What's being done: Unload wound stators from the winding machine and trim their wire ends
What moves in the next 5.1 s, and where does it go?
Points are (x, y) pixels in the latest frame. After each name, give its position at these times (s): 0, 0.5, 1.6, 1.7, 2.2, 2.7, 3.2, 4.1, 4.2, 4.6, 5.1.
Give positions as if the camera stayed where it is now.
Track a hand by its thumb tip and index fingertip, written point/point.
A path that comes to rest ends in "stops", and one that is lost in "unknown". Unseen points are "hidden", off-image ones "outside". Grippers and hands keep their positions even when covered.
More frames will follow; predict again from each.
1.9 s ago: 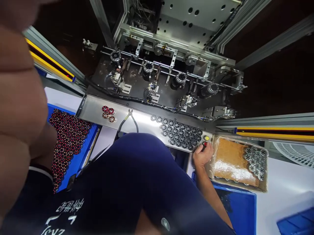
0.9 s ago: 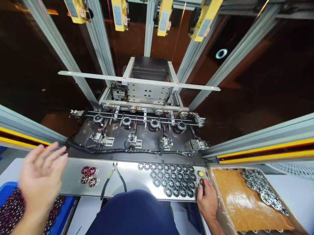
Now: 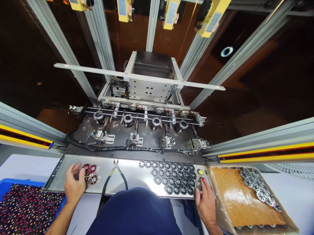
left hand: (84, 169)/(75, 163) (84, 168)/(76, 162) (72, 179)/(69, 173) (67, 185)/(65, 180) (60, 168)/(61, 164) (98, 123)/(99, 114) (102, 123)/(102, 114) (103, 122)/(101, 115) (109, 123)/(107, 115) (127, 129)/(128, 119) (126, 129)/(130, 119)
right hand: (196, 190)/(201, 179) (196, 189)/(201, 179) (115, 129)/(113, 124) (107, 124)/(105, 121) (101, 118)/(103, 115) (101, 108)/(104, 107) (99, 110)/(102, 111) (130, 123)/(131, 122) (131, 121)/(132, 119) (131, 118)/(134, 118) (129, 114)/(131, 115)

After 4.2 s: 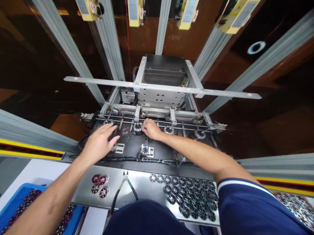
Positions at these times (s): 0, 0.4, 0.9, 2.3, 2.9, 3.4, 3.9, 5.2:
left hand: (118, 137)/(116, 127) (137, 140)/(138, 128) (136, 139)/(139, 128) (166, 148)/(167, 134) (169, 147)/(171, 133) (171, 147)/(174, 135) (170, 146)/(172, 144) (196, 148)/(204, 138)
right hand: (141, 131)/(142, 128) (140, 126)/(143, 126) (138, 122)/(140, 123) (171, 126)/(172, 124) (174, 121)/(175, 121) (175, 124)/(176, 125) (217, 129)/(215, 131) (211, 129)/(212, 129)

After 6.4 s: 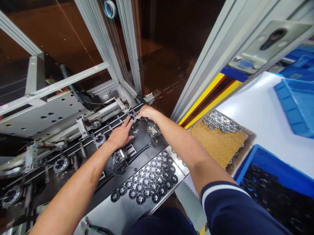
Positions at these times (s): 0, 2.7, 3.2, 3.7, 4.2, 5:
left hand: (132, 136)/(134, 121) outside outside outside outside outside
right hand: (135, 115)/(137, 115) (181, 171)/(180, 166) (183, 178)/(183, 171) (185, 181)/(187, 173) outside outside

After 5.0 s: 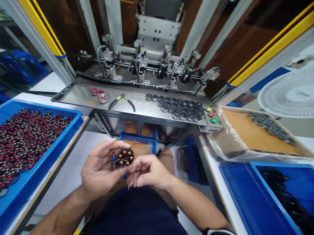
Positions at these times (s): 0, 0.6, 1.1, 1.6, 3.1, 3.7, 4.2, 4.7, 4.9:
copper-wound stator: (126, 157) (127, 153) (129, 158) (135, 161) (135, 162) (132, 159) (133, 163) stops
left hand: (128, 165)/(113, 139) (127, 161)/(119, 135) (133, 166)/(124, 135) (131, 168)/(124, 141) (139, 168)/(138, 152) (139, 164)/(136, 149) (139, 169)/(138, 153) stops
right hand: (138, 183)/(133, 172) (147, 163)/(139, 165) (139, 176)/(143, 178) (143, 168)/(149, 162) (144, 161)/(146, 154) (145, 166)/(147, 162) (149, 160)/(149, 165) (149, 165)/(148, 164) (150, 170)/(149, 170)

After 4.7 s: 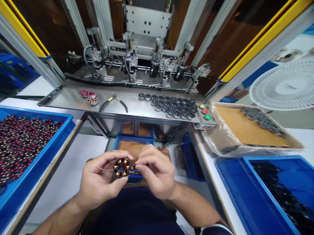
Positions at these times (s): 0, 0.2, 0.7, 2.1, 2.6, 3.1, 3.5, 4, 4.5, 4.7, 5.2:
copper-wound stator: (122, 168) (123, 166) (128, 170) (128, 158) (128, 170) (126, 166) (132, 167) (130, 166) (129, 178) (128, 158) (120, 170)
left hand: (128, 174)/(128, 157) (129, 172)/(127, 155) (130, 179)/(133, 157) (123, 165)/(131, 152) (109, 178)/(123, 156) (117, 179)/(115, 158) (127, 166)/(134, 164) (126, 172)/(130, 162) (124, 159)/(141, 181) (125, 175)/(131, 157) (115, 164)/(133, 173)
right hand: (138, 168)/(136, 167) (138, 173)/(136, 173) (134, 186)/(133, 169) (140, 159)/(137, 162) (139, 166)/(136, 167) (139, 163)/(137, 165) (139, 177)/(140, 171) (139, 173)/(136, 167) (137, 175)/(135, 174) (142, 161)/(137, 163) (133, 166)/(123, 169)

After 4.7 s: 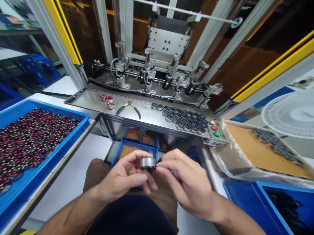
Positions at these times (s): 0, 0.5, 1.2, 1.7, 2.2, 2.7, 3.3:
copper-wound stator: (148, 164) (140, 174) (139, 155) (149, 165) (148, 162) (145, 165) (129, 167)
left hand: (145, 179)/(150, 163) (136, 168)/(150, 180) (138, 165)/(136, 152) (143, 176)/(139, 146) (143, 172)/(147, 153) (142, 173)/(150, 158) (128, 171)/(137, 162)
right hand: (162, 168)/(157, 170) (154, 172)/(146, 174) (145, 167)/(146, 176) (153, 175)/(144, 163) (155, 182)/(157, 169) (163, 173)/(161, 173) (138, 175)/(142, 176)

